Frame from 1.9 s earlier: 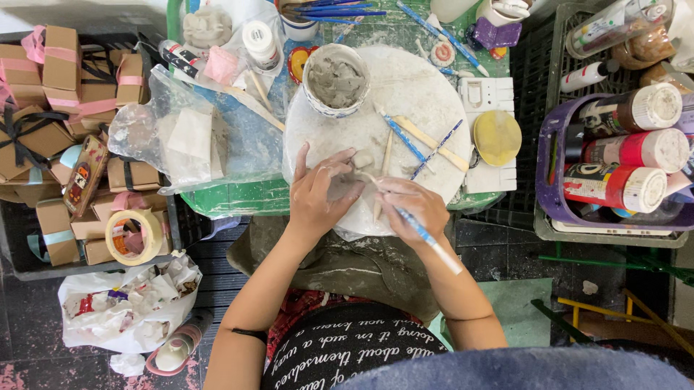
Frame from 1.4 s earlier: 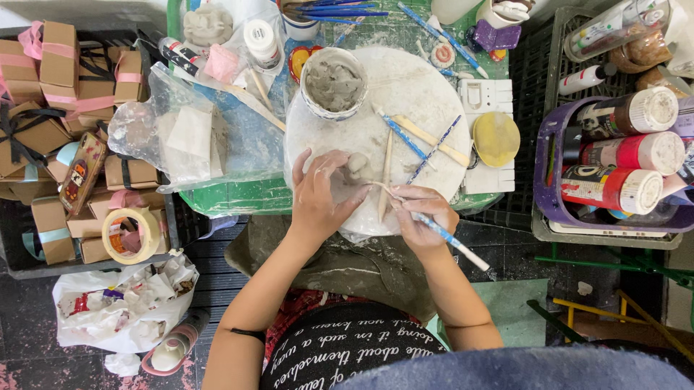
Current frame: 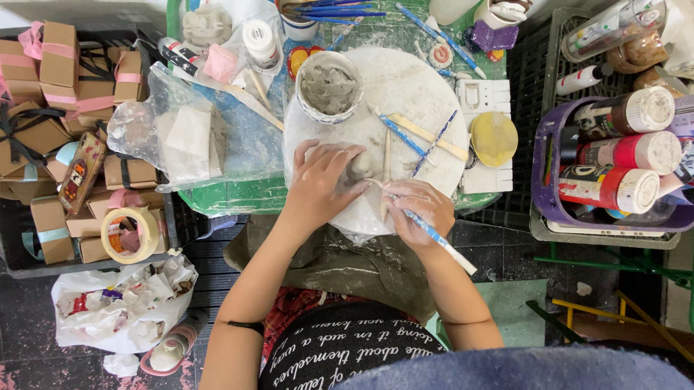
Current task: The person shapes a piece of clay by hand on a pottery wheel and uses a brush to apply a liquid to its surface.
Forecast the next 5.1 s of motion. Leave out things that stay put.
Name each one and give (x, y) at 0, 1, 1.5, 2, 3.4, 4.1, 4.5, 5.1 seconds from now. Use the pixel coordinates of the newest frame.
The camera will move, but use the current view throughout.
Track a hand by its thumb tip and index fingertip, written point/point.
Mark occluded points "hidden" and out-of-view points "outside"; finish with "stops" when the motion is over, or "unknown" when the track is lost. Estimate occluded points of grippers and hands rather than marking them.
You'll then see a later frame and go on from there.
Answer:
blue and white sculpting tool: (423, 225) (434, 215) (429, 213) (438, 226) (456, 214) (436, 172) (414, 152) (392, 137)
left hand: (367, 185)/(360, 148) (374, 185)/(363, 152) (375, 184)/(363, 153) (376, 184)/(365, 151) (374, 185)/(365, 152) (374, 184)/(362, 157) (373, 198)/(361, 160) (364, 190)/(359, 163)
right hand: (384, 197)/(401, 202) (394, 185)/(407, 189) (389, 185)/(401, 188) (398, 189)/(412, 196) (410, 186)/(416, 188) (415, 179)/(414, 169) (403, 166)/(418, 141) (366, 190)/(373, 181)

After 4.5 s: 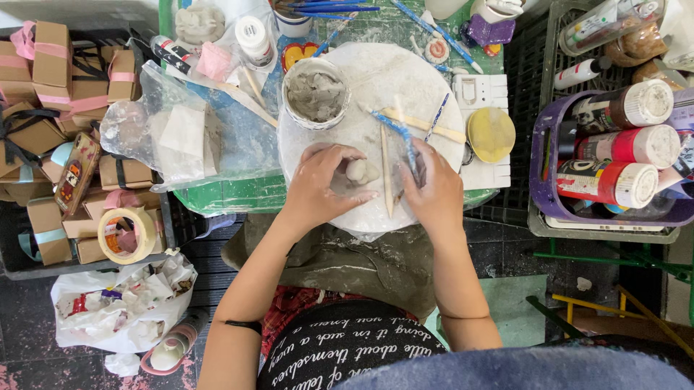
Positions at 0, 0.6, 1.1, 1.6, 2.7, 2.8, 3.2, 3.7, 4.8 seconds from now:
blue and white sculpting tool: (410, 149) (387, 135) stops
left hand: (370, 197)/(357, 159) (361, 188)/(355, 161) (361, 193)/(359, 164) (357, 193)/(363, 145) (350, 192)/(365, 143) (350, 190)/(366, 144) (348, 188)/(366, 145) (353, 187)/(366, 147) (355, 189)/(366, 151)
right hand: (400, 164)/(414, 139) (362, 189)/(369, 180) (366, 190)/(377, 170) (370, 185)/(372, 172) (362, 187)/(362, 175) (361, 188)/(367, 175) (361, 184)/(361, 174) (362, 190)/(374, 169) (367, 194)/(377, 170)

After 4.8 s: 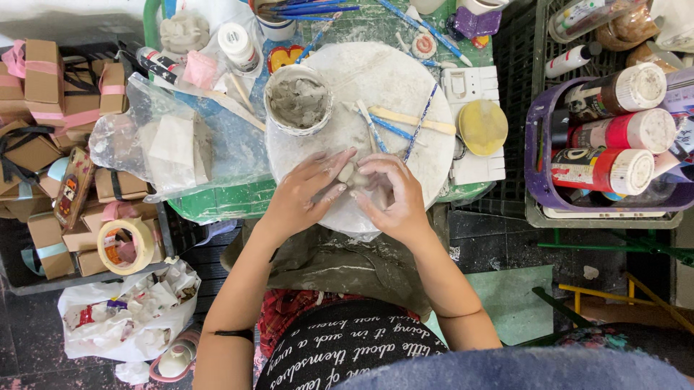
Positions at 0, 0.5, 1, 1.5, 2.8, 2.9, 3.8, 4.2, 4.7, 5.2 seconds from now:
small grey clay figure: (350, 174) (351, 172) (352, 172) (354, 168) (336, 169) (337, 169) (339, 165) stops
left hand: (344, 190)/(351, 152) (350, 194)/(348, 148) (346, 194)/(348, 148) (349, 190)/(346, 142) (337, 190)/(330, 152) (338, 192)/(330, 152) stops
right hand: (357, 195)/(365, 171) (361, 191)/(368, 163) (353, 190)/(365, 163) (359, 182)/(368, 155) (383, 173)/(385, 159) (383, 174)/(384, 160) (348, 193)/(339, 178) (348, 192)/(346, 176) (351, 194)/(339, 178) (346, 189)/(340, 175)

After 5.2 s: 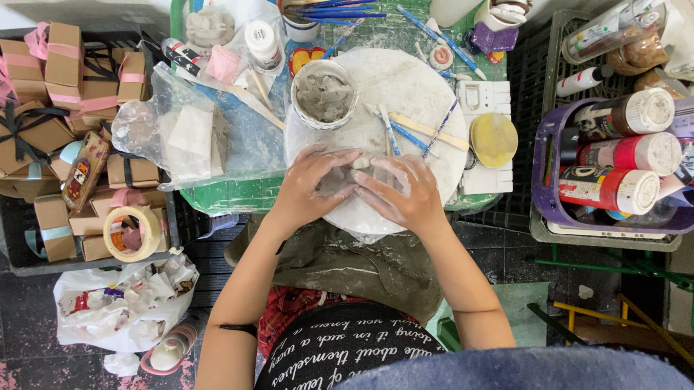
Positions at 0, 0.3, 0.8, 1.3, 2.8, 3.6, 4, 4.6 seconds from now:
small grey clay figure: (360, 165) (360, 164) (362, 165) (360, 167) (356, 170) (356, 170) (356, 172) (350, 154)
left hand: (352, 193)/(356, 153) (353, 191)/(356, 154) (356, 190)/(357, 159) (359, 189)/(359, 156) (358, 191)/(352, 153) (355, 192)/(352, 152) (357, 191)/(353, 155) (362, 170)/(335, 142)
right hand: (362, 189)/(360, 174) (360, 191)/(366, 172) (362, 187)/(372, 167) (360, 187)/(367, 165) (363, 192)/(380, 152) (362, 191)/(374, 159) (387, 166)/(396, 162) (380, 166)/(383, 159)

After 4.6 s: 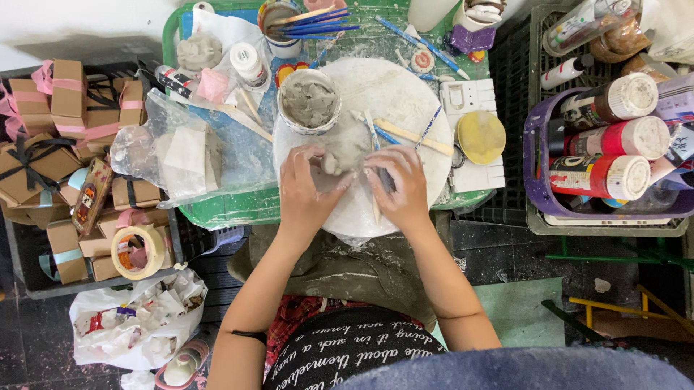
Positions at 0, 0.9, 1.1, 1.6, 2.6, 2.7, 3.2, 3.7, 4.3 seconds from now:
blue and white sculpting tool: (376, 143) (376, 143) (376, 143) (376, 143) (377, 154) (405, 153) (413, 182) (404, 186) (407, 179)
left hand: (351, 176)/(321, 151) (348, 180)/(336, 138) (347, 186)/(337, 136) (349, 184)/(338, 139) (352, 186)/(341, 136) (351, 185)/(339, 140) (346, 179)/(342, 149) stops
right hand: (367, 171)/(370, 165) (362, 172)/(369, 155) (352, 173)/(357, 153) (356, 174)/(360, 154) (381, 173)/(387, 166) (396, 162)/(402, 150) (388, 179)/(390, 173) (374, 180)/(385, 178) (376, 174)/(387, 178)

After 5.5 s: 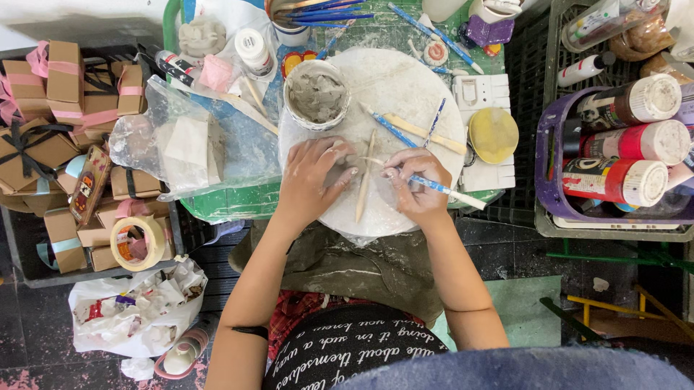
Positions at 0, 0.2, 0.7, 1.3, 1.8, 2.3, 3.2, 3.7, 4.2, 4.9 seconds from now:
blue and white sculpting tool: (426, 182) (416, 189) (417, 187) (380, 176) (385, 171) (385, 175) (385, 170) (392, 146) (384, 143) (384, 144)
right hand: (391, 171)/(404, 172) (378, 177)/(393, 179) (379, 175)/(392, 179) (351, 171)/(357, 155) (351, 174)/(357, 157) (354, 175)/(364, 158) (373, 173)/(369, 157) (362, 170)/(365, 142) (360, 173)/(363, 148) (358, 177)/(364, 149)

